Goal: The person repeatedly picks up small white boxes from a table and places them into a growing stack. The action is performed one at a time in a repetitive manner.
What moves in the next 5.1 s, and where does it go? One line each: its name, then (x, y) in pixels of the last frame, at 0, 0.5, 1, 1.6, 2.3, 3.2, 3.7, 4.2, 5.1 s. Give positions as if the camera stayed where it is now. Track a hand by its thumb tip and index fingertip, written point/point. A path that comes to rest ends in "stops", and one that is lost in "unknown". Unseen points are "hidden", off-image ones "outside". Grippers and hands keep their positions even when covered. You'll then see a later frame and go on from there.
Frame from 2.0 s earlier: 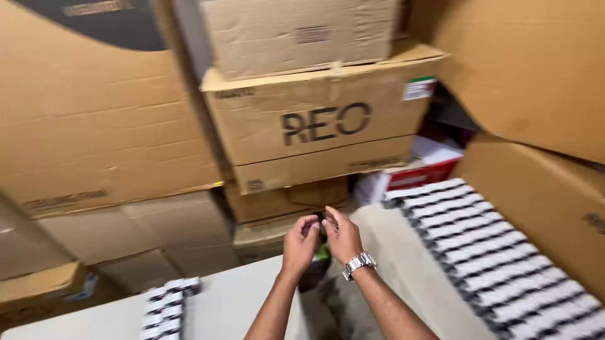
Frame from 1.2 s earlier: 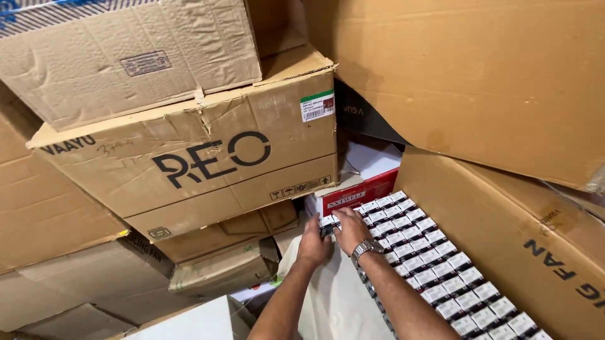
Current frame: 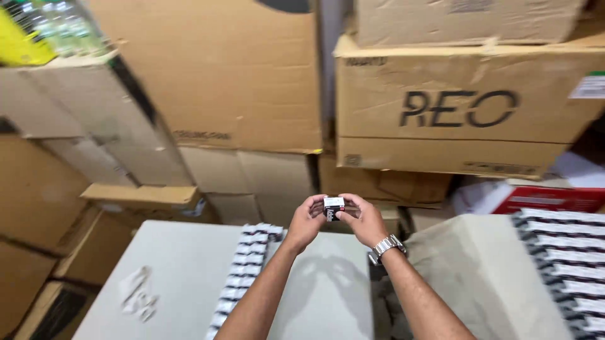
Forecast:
small white and black box: (334, 204) (267, 230) (274, 241) stops
small white and black box: hidden hidden hidden hidden hidden outside outside outside (391, 315)
left hand: (326, 219)/(327, 196) (256, 220)/(260, 216) (267, 222)/(271, 224) (264, 224)/(271, 225) (278, 285)/(283, 283) outside outside outside (393, 338)/(384, 303)
right hand: (338, 215)/(339, 195) (267, 241)/(271, 223) (273, 247)/(277, 233) (266, 252)/(280, 234) (283, 275)/(283, 273) outside outside outside (397, 338)/(401, 304)

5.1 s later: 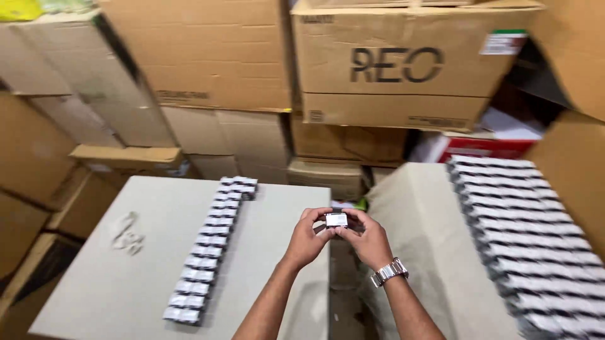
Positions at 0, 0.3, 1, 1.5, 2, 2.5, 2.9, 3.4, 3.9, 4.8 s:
small white and black box: (337, 220) (271, 195) (243, 194) stops
small white and black box: hidden hidden hidden hidden hidden hidden hidden (539, 314) (535, 317) (424, 238)
left hand: (336, 233)/(332, 211) (264, 207)/(261, 188) (228, 203)/(232, 189) (229, 204)/(235, 192) (231, 198)/(230, 187) (297, 190)/(296, 177) (436, 225)/(432, 206) (527, 310)/(534, 299) (529, 325)/(534, 303) (418, 248)/(419, 230)
right hand: (338, 231)/(344, 210) (269, 203)/(277, 187) (239, 195)/(246, 185) (240, 196)/(248, 187) (238, 196)/(252, 184) (303, 191)/(314, 178) (440, 225)/(450, 211) (566, 316)/(568, 306) (539, 332)/(556, 310) (424, 250)/(439, 230)

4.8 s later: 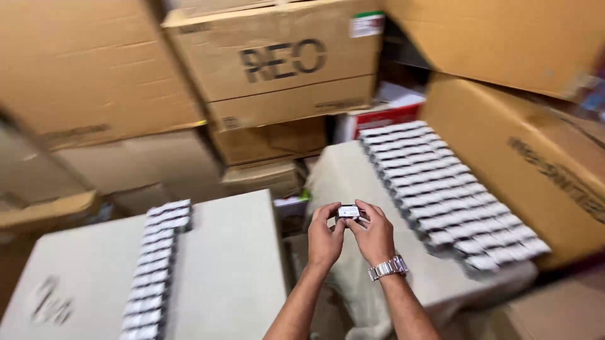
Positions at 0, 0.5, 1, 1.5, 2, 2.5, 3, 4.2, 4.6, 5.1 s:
small white and black box: (348, 212) (190, 215) (171, 228) (177, 230) stops
small white and black box: hidden hidden hidden hidden hidden hidden (437, 233) (332, 205) (214, 219) (170, 241)
left hand: (341, 222)/(340, 205) (179, 224)/(174, 210) (154, 239)/(157, 221) (165, 239)/(166, 224) (178, 228)/(176, 217) (326, 216)/(326, 200) (429, 243)/(434, 229) (331, 219)/(328, 196) (209, 231)/(204, 211) (155, 256)/(152, 238)
right hand: (348, 222)/(357, 200) (187, 223)/(192, 202) (167, 233)/(170, 218) (175, 236)/(177, 220) (191, 224)/(193, 214) (335, 213)/(338, 202) (438, 241)/(447, 229) (331, 217)/(339, 199) (210, 230)/(214, 211) (165, 247)/(169, 234)

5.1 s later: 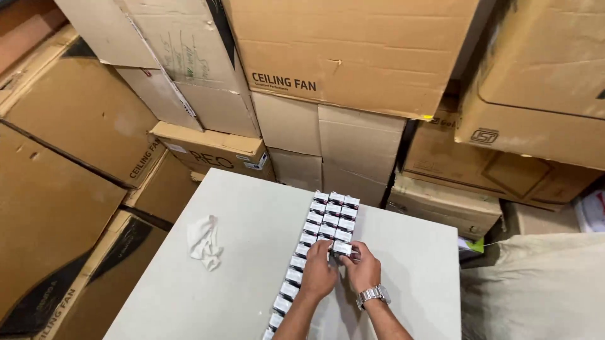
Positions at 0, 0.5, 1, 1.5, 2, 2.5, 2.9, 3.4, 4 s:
small white and black box: hidden hidden hidden hidden outside outside outside (435, 281) (338, 260)
left hand: (330, 265)/(331, 241) (328, 269)/(339, 245) (396, 261)/(394, 242) outside outside outside outside (424, 313)/(426, 275) (340, 291)/(340, 268)
right hand: (341, 258)/(349, 244) (342, 259)/(349, 240) (407, 260)/(416, 242) outside outside outside outside (442, 304)/(450, 275) (342, 270)/(342, 253)

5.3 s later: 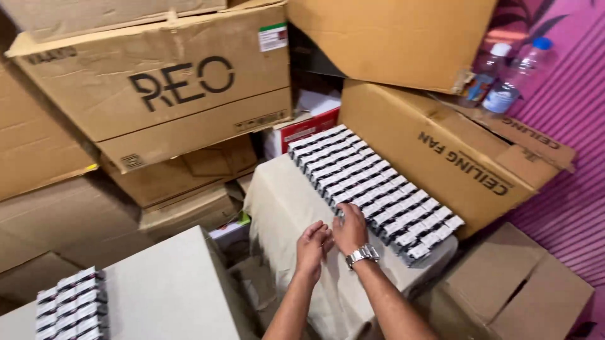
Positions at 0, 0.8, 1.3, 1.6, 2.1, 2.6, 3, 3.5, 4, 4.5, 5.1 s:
small white and black box: (344, 212) (359, 222) (262, 236) (159, 287) outside stops
small white and black box: hidden hidden hidden hidden hidden hidden hidden hidden (349, 209) (339, 216) (225, 249)
left hand: (326, 231)/(322, 222) (354, 240)/(352, 222) (263, 262)/(252, 238) (160, 318)/(143, 298) outside outside (170, 299)/(174, 299) (316, 215)/(320, 206) (346, 204)/(345, 204) (339, 218)/(333, 212) (213, 258)/(209, 251)
right hand: (337, 217)/(337, 204) (362, 232)/(361, 216) (266, 247)/(262, 229) (154, 304)/(146, 284) outside outside (157, 301)/(163, 283) (326, 209)/(331, 196) (358, 216)/(360, 201) (345, 223)/(350, 205) (223, 265)/(229, 242)

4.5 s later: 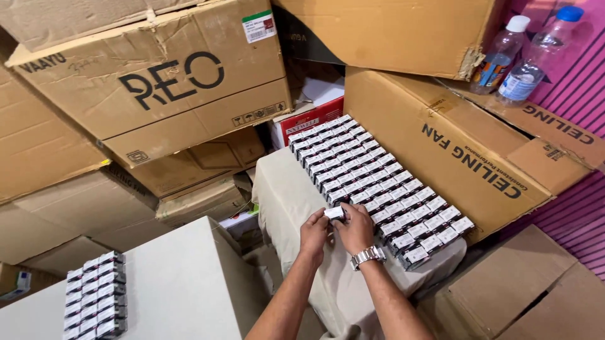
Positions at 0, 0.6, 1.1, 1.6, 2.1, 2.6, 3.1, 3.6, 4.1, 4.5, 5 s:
small white and black box: (334, 213) (214, 244) (112, 327) outside outside outside outside outside outside outside hidden
small white and black box: (337, 195) (337, 195) (337, 195) (337, 195) (337, 195) (337, 195) (337, 195) (337, 195) (324, 197) (238, 212) (97, 324)
left hand: (328, 217)/(325, 210) (194, 255)/(193, 247) outside/(86, 332) outside outside (153, 268)/(143, 253) (304, 209)/(298, 196) (331, 204)/(327, 191) (319, 202)/(318, 192) (232, 218)/(233, 205) (92, 332)/(91, 317)
right hand: (334, 223)/(341, 204) (203, 263)/(211, 240) outside/(95, 326) outside/(99, 339) outside/(103, 330) (162, 264)/(169, 244) (305, 210)/(319, 196) (338, 207)/(349, 189) (324, 207)/(331, 189) (237, 224)/(246, 205) (97, 338)/(100, 313)

